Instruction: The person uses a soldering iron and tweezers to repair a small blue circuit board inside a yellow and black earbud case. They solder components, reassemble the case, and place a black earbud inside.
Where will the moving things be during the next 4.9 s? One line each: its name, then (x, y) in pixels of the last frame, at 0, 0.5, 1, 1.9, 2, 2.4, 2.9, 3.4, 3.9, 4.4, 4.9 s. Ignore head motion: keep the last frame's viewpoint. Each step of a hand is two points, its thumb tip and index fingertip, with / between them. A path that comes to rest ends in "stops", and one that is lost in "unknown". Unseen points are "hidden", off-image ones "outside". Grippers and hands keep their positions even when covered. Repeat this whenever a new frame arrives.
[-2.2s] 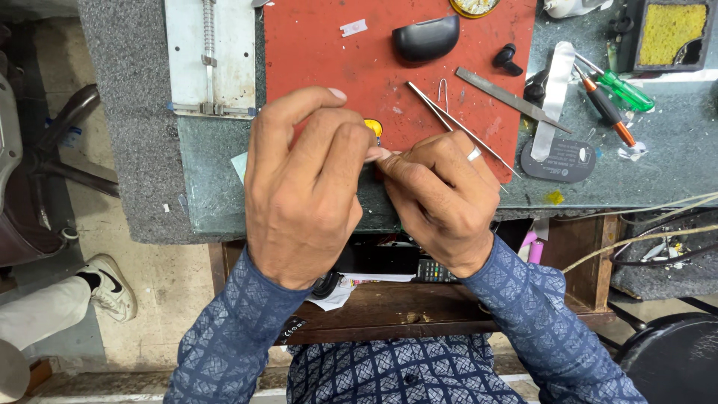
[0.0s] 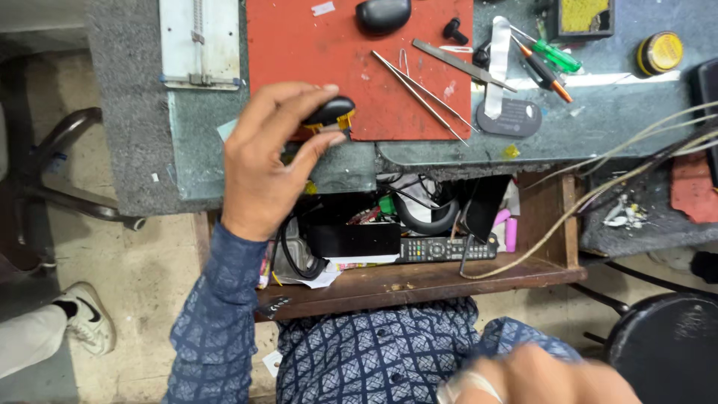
yellow earbud case with black lid: (330, 114) (373, 91) (366, 101) (375, 111) (375, 111) (376, 115) (378, 121) (382, 138) (383, 134) (382, 133) (372, 128)
left hand: (339, 137)/(329, 87) (377, 113)/(385, 70) (362, 122)/(364, 55) (372, 129)/(367, 86) (371, 130)/(366, 86) (371, 133)/(368, 87) (364, 139)/(366, 93) (361, 145)/(368, 106) (362, 141)/(370, 106) (352, 146)/(353, 117) (347, 140)/(339, 119)
right hand: outside (445, 271)/(466, 261) (360, 132)/(380, 68) (390, 136)/(387, 89) (391, 132)/(387, 92) (392, 133)/(389, 97) (404, 132)/(398, 99) (413, 140)/(406, 105) (411, 142)/(408, 105) (495, 50)/(492, 40) (479, 59)/(484, 45)

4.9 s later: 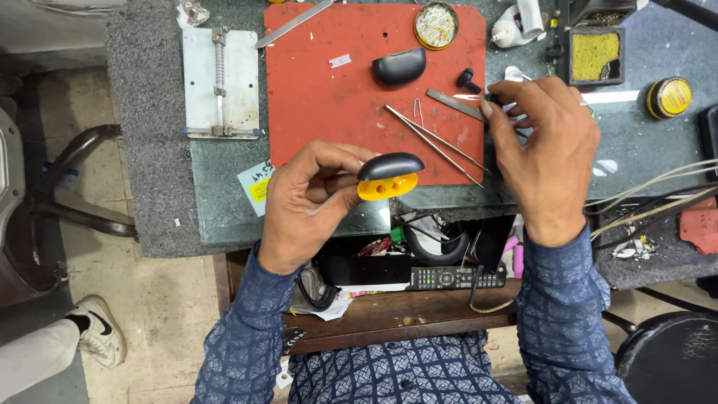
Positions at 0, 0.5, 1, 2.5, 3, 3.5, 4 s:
yellow earbud case with black lid: (388, 177) (381, 177) (389, 185) (381, 150) (374, 142) (389, 154) (397, 169)
black earbud: (494, 101) (506, 135) hidden (502, 172) (513, 182) (479, 192) (409, 180)
left hand: (363, 188)/(357, 170) (363, 191)/(349, 168) (366, 194)/(355, 173) (367, 180)/(348, 136) (373, 168)/(363, 137) (376, 176)/(376, 136) (383, 193)/(389, 147)
right hand: (492, 109)/(497, 97) (508, 147)/(523, 120) (438, 219)/(443, 198) (523, 176)/(513, 157) (531, 188)/(514, 170) (500, 191)/(496, 178) (443, 183)/(423, 169)

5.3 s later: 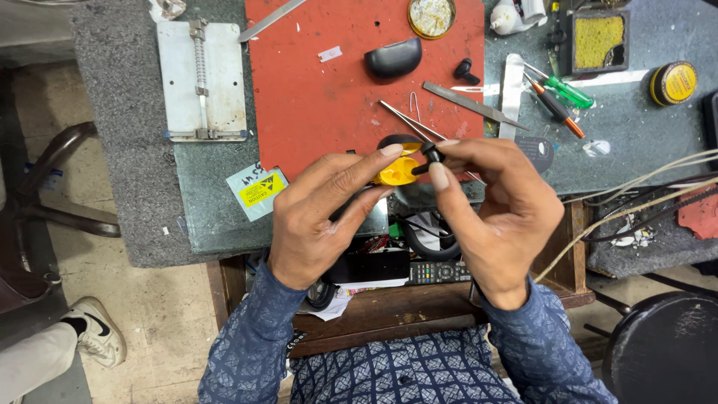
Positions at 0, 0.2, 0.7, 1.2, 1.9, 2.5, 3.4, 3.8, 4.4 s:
yellow earbud case with black lid: (398, 164) (392, 168) (390, 163) (375, 159) (378, 165) (384, 168) (382, 169) (382, 178) (390, 183)
black earbud: (430, 157) (405, 164) (377, 162) (358, 158) (365, 153) (375, 154) hidden hidden hidden
left hand: (389, 196)/(391, 146) (389, 196)/(386, 138) (375, 194)/(374, 144) (363, 191)/(353, 140) (372, 200)/(361, 138) (380, 199)/(367, 144) (384, 201)/(362, 140) (386, 206)/(368, 140) (365, 192)/(367, 142)
right hand: (437, 173)/(449, 149) (420, 181)/(427, 157) (439, 160)/(441, 136) (405, 191)/(415, 139) (392, 191)/(396, 147) (403, 186)/(403, 145) (410, 174)/(404, 144) (412, 167)/(403, 160) (418, 160)/(411, 174)

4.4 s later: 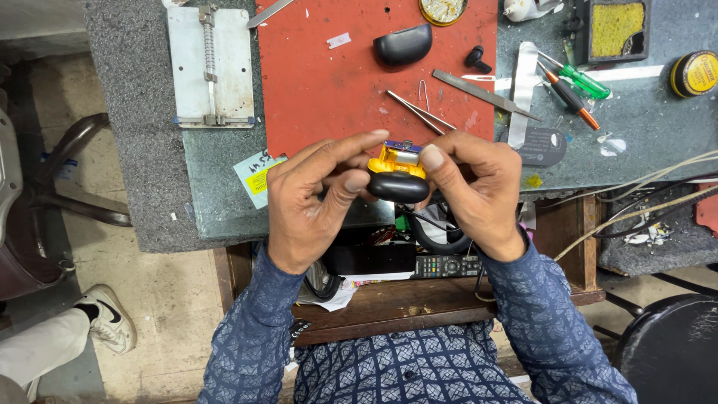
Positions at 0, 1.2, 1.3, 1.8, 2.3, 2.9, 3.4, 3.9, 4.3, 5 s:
yellow earbud case with black lid: (398, 173) (411, 179) (411, 179) (404, 172) (398, 160) (396, 140) (400, 135) (402, 139) stops
black earbud: (477, 59) (477, 59) (477, 59) (477, 59) (477, 59) (475, 62) (432, 135) (421, 143) (416, 137) (416, 138)
left hand: (372, 180)/(376, 131) (383, 197)/(395, 137) (383, 198)/(397, 139) (380, 186)/(392, 124) (390, 187)/(381, 120) (383, 171)/(379, 110) (382, 170)/(397, 131) (387, 173)/(406, 137) (390, 176)/(389, 129) (393, 179)/(393, 130)
right hand: (427, 151)/(419, 165) (436, 154)/(429, 160) (438, 155)/(428, 161) (432, 158)/(428, 150) (419, 175)/(426, 151) (483, 73)/(473, 54) (433, 149)/(440, 118) (428, 150)/(432, 126) (414, 169)/(415, 119) (415, 160)/(418, 121)

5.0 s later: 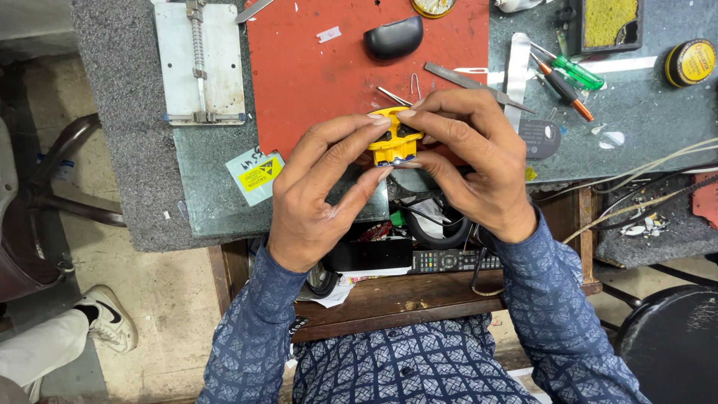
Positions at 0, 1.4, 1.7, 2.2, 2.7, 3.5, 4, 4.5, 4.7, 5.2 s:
yellow earbud case with black lid: (394, 136) (402, 141) (402, 148) (398, 158) (421, 177) (439, 181) (455, 224) stops
black earbud: (383, 135) (394, 142) (400, 153) (399, 162) hidden hidden hidden hidden hidden hidden
black earbud: (406, 130) (420, 140) (418, 147) (411, 157) hidden hidden hidden hidden hidden hidden
left hand: (385, 172)/(382, 123) (400, 177)/(369, 104) (403, 181)/(375, 127) (403, 180)/(374, 135) (436, 223)/(413, 166) (433, 216)/(425, 152) (428, 214)/(426, 190) (430, 224)/(430, 190) stops
right hand: (407, 153)/(408, 113) (416, 162)/(423, 124) (409, 163)/(416, 107) (402, 188)/(413, 120) (408, 214)/(437, 214) (406, 220)/(431, 210) (398, 223)/(426, 215) (403, 220)/(427, 220) (402, 221)/(425, 220) (396, 226)/(422, 220)

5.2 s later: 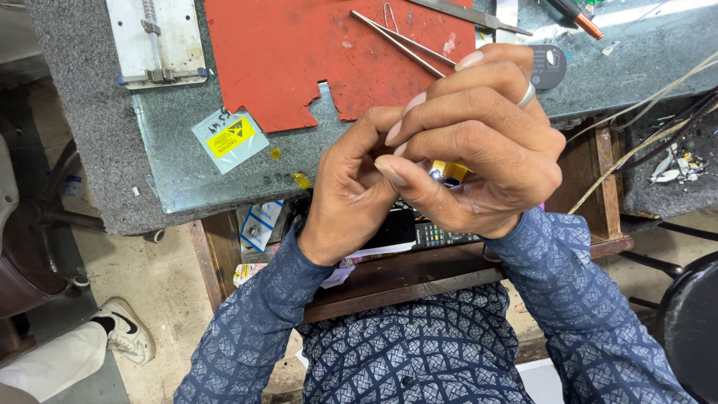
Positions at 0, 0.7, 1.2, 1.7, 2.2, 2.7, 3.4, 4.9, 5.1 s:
yellow earbud case with black lid: (449, 171) (451, 172) (380, 83) (373, 87) (368, 86) (375, 89) (361, 74) (369, 84) (370, 83)
black earbud: hidden hidden (397, 91) hidden hidden hidden (380, 80) (461, 101) (458, 97)
left hand: (417, 164)/(416, 128) (417, 163)/(419, 127) (367, 118)/(324, 52) (363, 111)/(352, 61) (370, 110)/(347, 57) (378, 116)/(353, 62) (370, 113)/(324, 47) (376, 117)/(340, 57) (376, 118)/(340, 56)
right hand: (373, 161)/(402, 149) (394, 145)/(414, 142) (368, 119)/(393, 42) (389, 100)/(386, 59) (386, 96)/(385, 53) (398, 84)/(391, 52) (417, 51)/(414, 40) (491, 101)/(478, 69) (483, 98)/(470, 75)

